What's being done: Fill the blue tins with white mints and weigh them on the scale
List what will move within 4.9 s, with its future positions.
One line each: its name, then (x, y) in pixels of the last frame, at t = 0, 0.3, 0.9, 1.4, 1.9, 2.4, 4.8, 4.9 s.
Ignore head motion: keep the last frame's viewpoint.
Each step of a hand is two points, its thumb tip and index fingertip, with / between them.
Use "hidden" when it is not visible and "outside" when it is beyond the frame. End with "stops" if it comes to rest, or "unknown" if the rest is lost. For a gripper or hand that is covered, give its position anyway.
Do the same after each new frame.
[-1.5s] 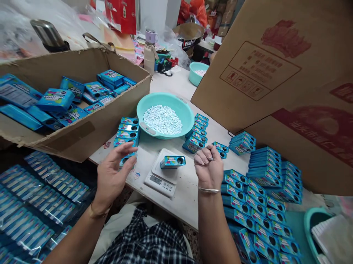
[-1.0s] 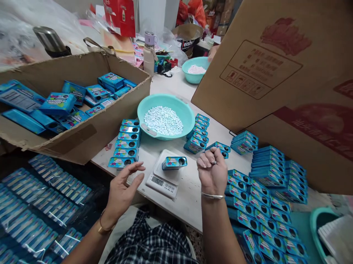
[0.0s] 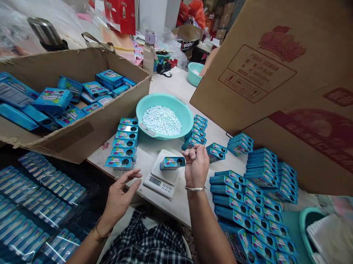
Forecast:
blue mint tin: (173, 163) (173, 163) (173, 163) (173, 163) (175, 162) (218, 163) stops
blue mint tin: (238, 147) (238, 147) (238, 147) (238, 147) (238, 147) (238, 147) (268, 153) (265, 170)
blue mint tin: (242, 142) (242, 142) (242, 142) (242, 142) (242, 142) (242, 142) (277, 137) (268, 151)
blue mint tin: (246, 137) (246, 137) (246, 137) (246, 137) (246, 137) (246, 137) (284, 130) (275, 143)
handful of white mints: (194, 155) (194, 156) (212, 164) (215, 167) (210, 166) (211, 164) hidden hidden
left hand: (139, 180)/(138, 171) (140, 181)/(139, 172) (151, 186)/(152, 176) (161, 174)/(160, 174) (182, 159)/(181, 154) (127, 177)/(127, 170) (270, 161)/(299, 136) (272, 178)/(307, 152)
right hand: (204, 144)/(196, 147) (205, 144)/(197, 147) (221, 148)/(214, 153) (223, 155)/(218, 158) (216, 157)/(216, 158) (215, 161)/(216, 158) unknown

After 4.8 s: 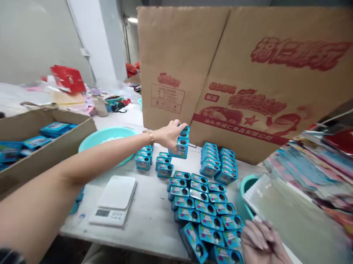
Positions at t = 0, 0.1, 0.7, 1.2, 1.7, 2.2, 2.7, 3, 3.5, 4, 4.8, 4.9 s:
blue mint tin: (179, 149) (170, 163) (135, 224) (132, 233) (96, 193) (105, 188) (105, 188) (107, 186) (112, 186) (110, 188) stops
blue mint tin: (183, 135) (173, 148) (139, 208) (129, 209) stops
blue mint tin: (185, 129) (176, 140) (139, 197) (128, 197) stops
handful of white mints: hidden hidden hidden hidden (140, 180) (126, 173) (120, 174) (116, 171) (109, 175) hidden hidden hidden
left hand: (176, 154)/(186, 131) (169, 166)/(182, 140) (134, 235)/(139, 205) (122, 237)/(132, 230) (97, 200)/(82, 186) (50, 216)/(27, 204) (81, 218)/(65, 197) (108, 197)/(102, 175) (112, 186)/(111, 177) (43, 232)/(33, 219) outside/(25, 255) outside/(24, 256)

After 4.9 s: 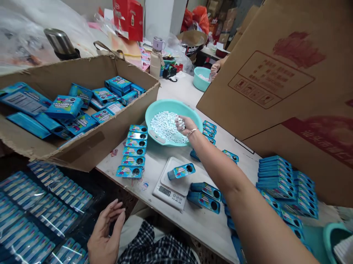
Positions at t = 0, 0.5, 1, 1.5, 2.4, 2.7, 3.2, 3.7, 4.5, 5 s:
blue mint tin: (181, 172) (181, 172) (181, 172) (185, 169) (182, 172) (182, 172) (182, 172) (223, 167) (232, 180) (232, 180)
blue mint tin: (204, 202) (204, 202) (204, 202) (204, 202) (204, 202) (204, 202) (204, 202) (204, 202) (210, 205) (198, 192)
handful of white mints: (180, 124) (185, 128) (192, 128) (206, 157) (235, 171) (242, 181) (238, 179) (339, 244) (326, 240) (309, 229)
left hand: (124, 214)/(117, 201) (155, 201)/(149, 185) (176, 185)/(170, 168) (193, 175)/(192, 164) (163, 179)/(158, 164) (138, 205)/(136, 194) (162, 195)/(158, 178) (221, 174)/(227, 166) (211, 217)/(227, 200) (197, 196)/(212, 182)
right hand: (176, 117)/(174, 121) (191, 124)/(188, 120) (196, 121)/(195, 121) (211, 143)/(208, 145) (235, 155)/(237, 158) (244, 165)/(245, 169) (239, 163)/(241, 168) (348, 226)/outside (339, 224)/(337, 232) (310, 209)/(320, 220)

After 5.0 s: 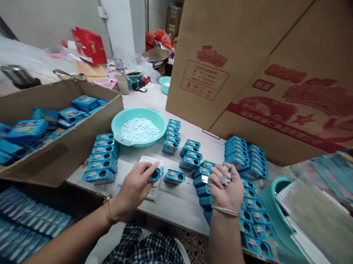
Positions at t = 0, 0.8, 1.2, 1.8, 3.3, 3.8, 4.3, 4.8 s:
blue mint tin: (153, 175) (144, 165) (144, 165) (148, 164) (146, 166) (153, 161) (167, 164) (182, 168)
handful of white mints: (227, 179) (168, 154) (159, 150) (156, 151) (173, 157) (166, 153) (166, 156) (206, 163)
left hand: (153, 179)/(161, 164) (101, 189)/(95, 178) (140, 177)/(134, 156) (152, 166)/(151, 158) (134, 187)/(139, 181) (155, 157)/(156, 156) (156, 156)/(155, 159) (119, 140)/(122, 139)
right hand: (227, 165)/(232, 170) (170, 142)/(170, 146) (161, 137)/(160, 143) (158, 140)/(157, 147) (175, 147)/(173, 150) (170, 144)/(167, 147) (170, 148)/(168, 150) (205, 153)/(209, 157)

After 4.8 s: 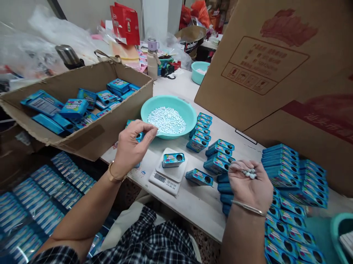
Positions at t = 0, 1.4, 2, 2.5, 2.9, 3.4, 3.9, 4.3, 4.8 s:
blue mint tin: (199, 177) (212, 180) (177, 159) (174, 157) (174, 157) (178, 158) (179, 158) (175, 158) (175, 158)
handful of white mints: (250, 173) (324, 231) (246, 179) (205, 154) (198, 150) (192, 147) (190, 149) hidden hidden
left hand: (156, 130)/(157, 129) (212, 183)/(213, 166) (179, 163)/(176, 148) (142, 163)/(130, 146) (165, 165)/(160, 143) (185, 163)/(184, 153) (184, 162)/(184, 154) (175, 162)/(174, 148) (138, 188)/(137, 180)
right hand: (252, 161)/(256, 167) (335, 217)/(335, 226) (249, 167)/(249, 172) (207, 145)/(207, 147) (205, 141)/(202, 144) (199, 136)/(195, 141) (197, 139)/(192, 143) (206, 139)/(205, 146) (225, 143)/(227, 148)

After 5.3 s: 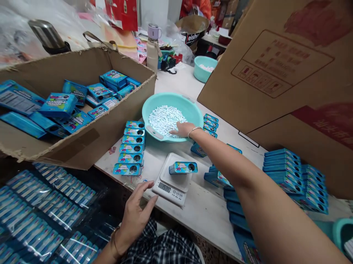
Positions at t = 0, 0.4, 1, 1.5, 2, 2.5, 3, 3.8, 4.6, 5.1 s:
blue mint tin: (184, 169) (184, 169) (185, 167) (212, 178) (209, 185) (207, 180) (196, 173) (188, 177) stops
handful of white mints: hidden hidden (218, 132) (221, 183) (213, 186) (209, 182) (215, 183) hidden hidden hidden
left hand: (154, 196)/(153, 183) (160, 194)/(160, 180) (190, 173)/(185, 162) (209, 187)/(212, 177) (207, 188)/(210, 181) (204, 185)/(206, 179) (199, 180)/(194, 165) (126, 198)/(123, 181) (190, 184)/(191, 163) (180, 183)/(177, 160)
right hand: (168, 132)/(175, 128) (163, 128)/(168, 129) (222, 118)/(222, 127) (222, 173)/(226, 173) (216, 173)/(220, 173) (213, 172)/(215, 172) (220, 174)/(222, 173) (246, 176)/(247, 178) (226, 165)/(218, 165) (219, 166)/(210, 163)

